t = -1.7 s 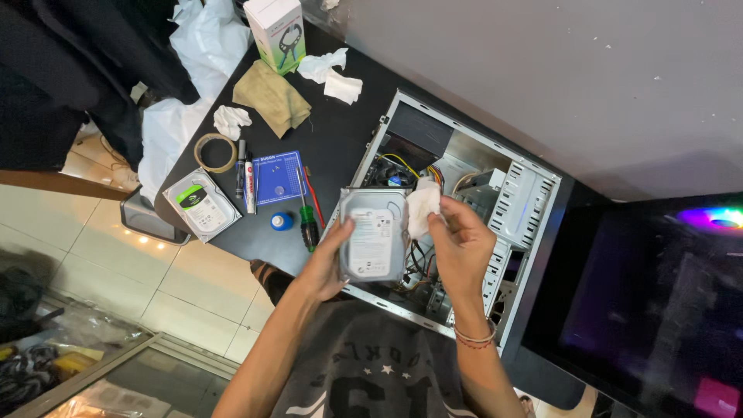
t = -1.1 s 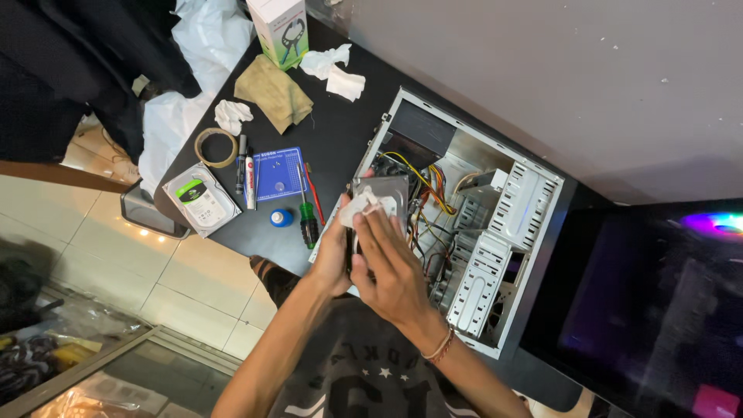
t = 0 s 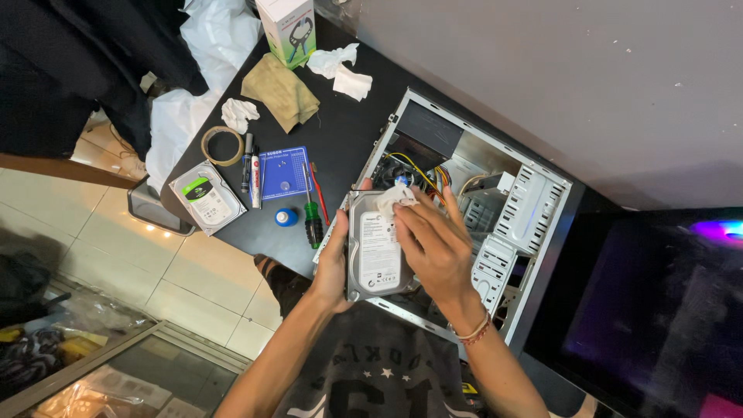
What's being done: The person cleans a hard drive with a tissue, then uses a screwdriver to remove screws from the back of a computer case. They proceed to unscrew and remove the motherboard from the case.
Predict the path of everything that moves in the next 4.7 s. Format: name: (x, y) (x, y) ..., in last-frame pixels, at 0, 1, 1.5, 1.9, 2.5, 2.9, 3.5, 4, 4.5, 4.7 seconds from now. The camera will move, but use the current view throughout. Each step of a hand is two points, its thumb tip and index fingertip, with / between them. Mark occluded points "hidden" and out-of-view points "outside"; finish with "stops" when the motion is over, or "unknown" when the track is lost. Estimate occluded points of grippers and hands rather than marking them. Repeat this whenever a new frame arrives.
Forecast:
silver hard drive with white label: (378, 244) (379, 240) (367, 221) (360, 217) (371, 226) (369, 223) (368, 221) (362, 220) (372, 220) (381, 222)
white cleaning tissue: (395, 200) (407, 199) (399, 242) (395, 264) (367, 273) (381, 265) (366, 246) (381, 257) (356, 270) (354, 259)
left hand: (344, 212)/(372, 186) (341, 209)/(373, 181) (324, 193)/(356, 164) (311, 189)/(347, 161) (328, 201)/(361, 174) (326, 198)/(356, 172) (320, 194)/(359, 174) (313, 191)/(364, 176) (330, 201)/(393, 205) (336, 194)/(391, 194)
right hand: (399, 227)/(395, 215) (410, 219)/(412, 224) (399, 249)/(395, 238) (399, 263)/(395, 259) (377, 282)/(371, 277) (384, 270)/(380, 261) (377, 251)/(370, 241) (390, 259)/(386, 253) (368, 275)/(362, 267) (364, 260)/(360, 255)

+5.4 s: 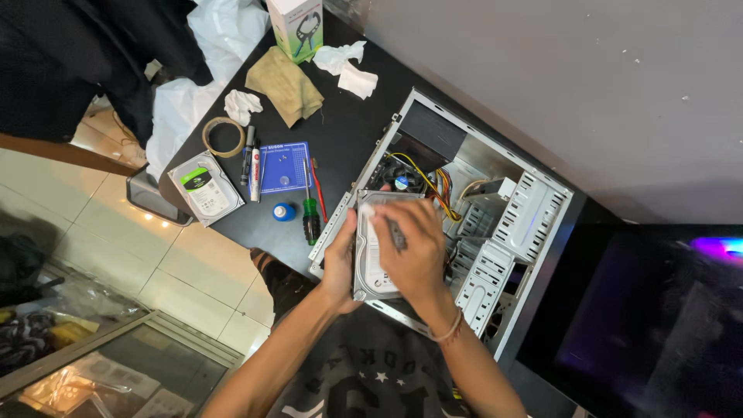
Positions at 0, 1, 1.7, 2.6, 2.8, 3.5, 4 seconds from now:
silver hard drive with white label: (378, 246) (383, 244) (369, 224) (375, 220) (384, 221) (387, 235) (392, 247)
white cleaning tissue: (368, 212) (404, 204) (409, 263) (359, 267) (355, 251) (376, 256) (407, 202)
left hand: (355, 206)/(402, 224) (346, 209)/(384, 193) (327, 188)/(373, 175) (333, 201)/(380, 198) (339, 182)/(397, 193) (343, 201)/(396, 198) (360, 204)/(409, 215)
right hand: (378, 221)/(373, 214) (408, 210)/(410, 207) (412, 265)/(408, 260) (367, 273)/(368, 274) (365, 252)/(365, 252) (381, 265)/(381, 266) (412, 209)/(415, 208)

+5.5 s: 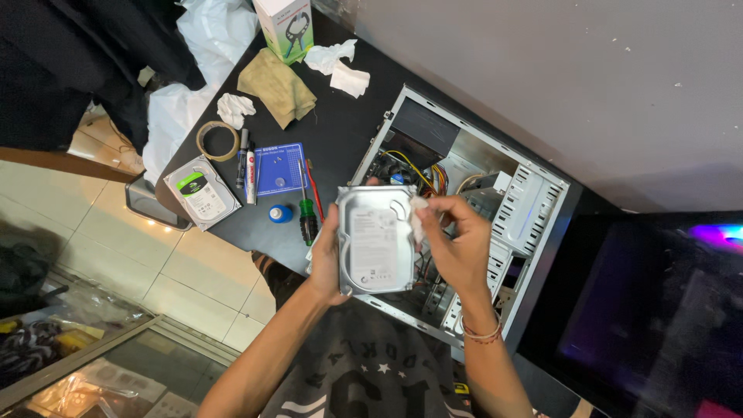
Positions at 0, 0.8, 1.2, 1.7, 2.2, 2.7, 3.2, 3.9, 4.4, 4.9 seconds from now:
silver hard drive with white label: (375, 239) (395, 262) (386, 262) (373, 221) (361, 216) (368, 226) (364, 218) (373, 227) (387, 263) (362, 228)
white cleaning tissue: (418, 216) (407, 206) (372, 221) (350, 263) (391, 260) (405, 232) (401, 252) (378, 271) (382, 220) (390, 280)
left hand: (331, 195)/(392, 192) (374, 227)/(418, 246) (352, 209)/(413, 235) (336, 199)/(368, 178) (350, 198)/(380, 187) (351, 207)/(384, 188) (380, 223)/(349, 193) (365, 221)/(360, 184) (371, 231)/(387, 205) (350, 199)/(365, 201)
right hand: (416, 215)/(418, 216) (419, 208)/(410, 205) (381, 229)/(373, 226) (359, 273)/(359, 270) (393, 264)/(389, 263) (408, 242)/(410, 240) (402, 261)/(405, 264) (388, 276)/(390, 282) (387, 219)/(387, 219) (389, 285)/(394, 280)

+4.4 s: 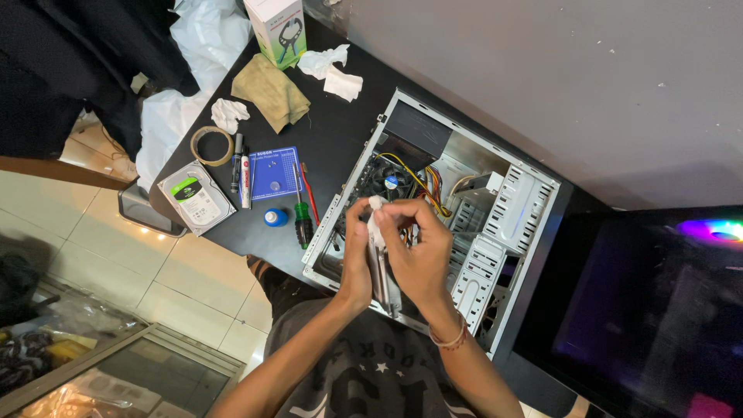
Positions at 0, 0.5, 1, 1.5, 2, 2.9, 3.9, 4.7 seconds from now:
silver hard drive with white label: (382, 261) (357, 228) (357, 218) (356, 221) (366, 214) (366, 216) (390, 221) (394, 240)
white cleaning tissue: (376, 218) (386, 278) (374, 238) (393, 254) (405, 249) (412, 262) (363, 247) (456, 241)
left hand: (366, 230)/(381, 205) (345, 199)/(359, 201) (337, 190)/(372, 205) (319, 198)/(370, 202) (334, 185)/(388, 191) (304, 162)/(385, 174) (344, 188)/(380, 167) (346, 197)/(394, 176)
right hand: (382, 218)/(382, 218) (384, 283)/(390, 278) (384, 240)/(383, 238) (394, 256)/(398, 254) (409, 250)/(412, 251) (414, 261)/(416, 257) (372, 247)/(369, 245) (463, 240)/(458, 235)

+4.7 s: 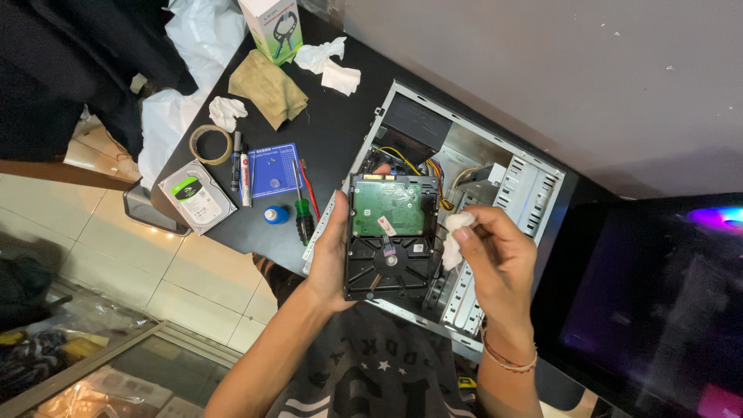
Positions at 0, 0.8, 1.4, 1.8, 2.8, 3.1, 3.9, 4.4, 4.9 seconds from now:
silver hard drive with white label: (391, 237) (395, 242) (386, 237) (387, 239) (272, 241) (198, 224) (204, 203) (206, 201) (200, 198)
white cleaning tissue: (455, 237) (437, 273) (471, 255) (428, 245) (295, 238) (230, 232) (223, 195) stops
left hand: (341, 195)/(390, 171) (329, 218)/(375, 175) (312, 217)/(354, 173) (325, 227)/(365, 185) (257, 223)/(203, 203) (211, 206)/(146, 214) (172, 196)/(160, 196) (170, 211)/(161, 201) (173, 215)/(160, 201)
right hand: (462, 236)/(457, 230) (441, 278)/(451, 261) (470, 260)/(489, 251) (442, 254)/(436, 245) (297, 246)/(285, 251) (232, 246)/(228, 231) (214, 203)/(220, 195) stops

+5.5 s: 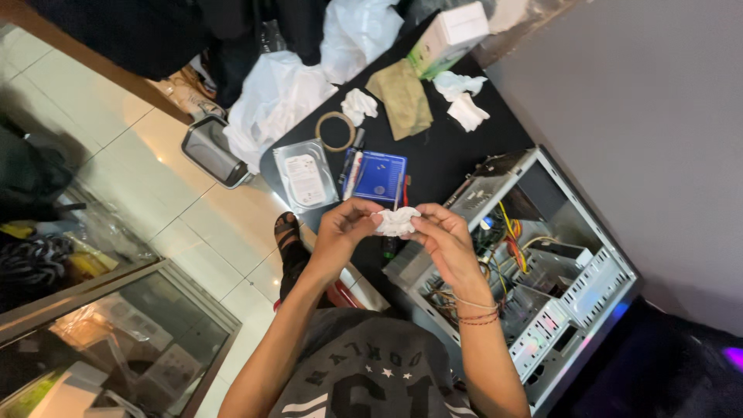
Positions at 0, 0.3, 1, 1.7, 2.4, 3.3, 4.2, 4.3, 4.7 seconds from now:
white cleaning tissue: (396, 222) (451, 249) (468, 261) (469, 273) (466, 270) (437, 259) (516, 298) (516, 302) (505, 306)
left hand: (383, 225)/(383, 214) (446, 260)/(438, 239) (464, 264)/(454, 252) (467, 272)/(458, 256) (467, 270)/(454, 266) (439, 260)/(435, 254) (517, 309)/(509, 297) (512, 313)/(506, 301) (483, 271)/(483, 287)
right hand: (414, 225)/(414, 216) (459, 251)/(455, 239) (485, 268)/(485, 261) (487, 269)/(485, 259) (481, 279)/(485, 274) (449, 271)/(449, 259) (513, 310)/(510, 307) (518, 313)/(511, 303) (510, 312)/(502, 306)

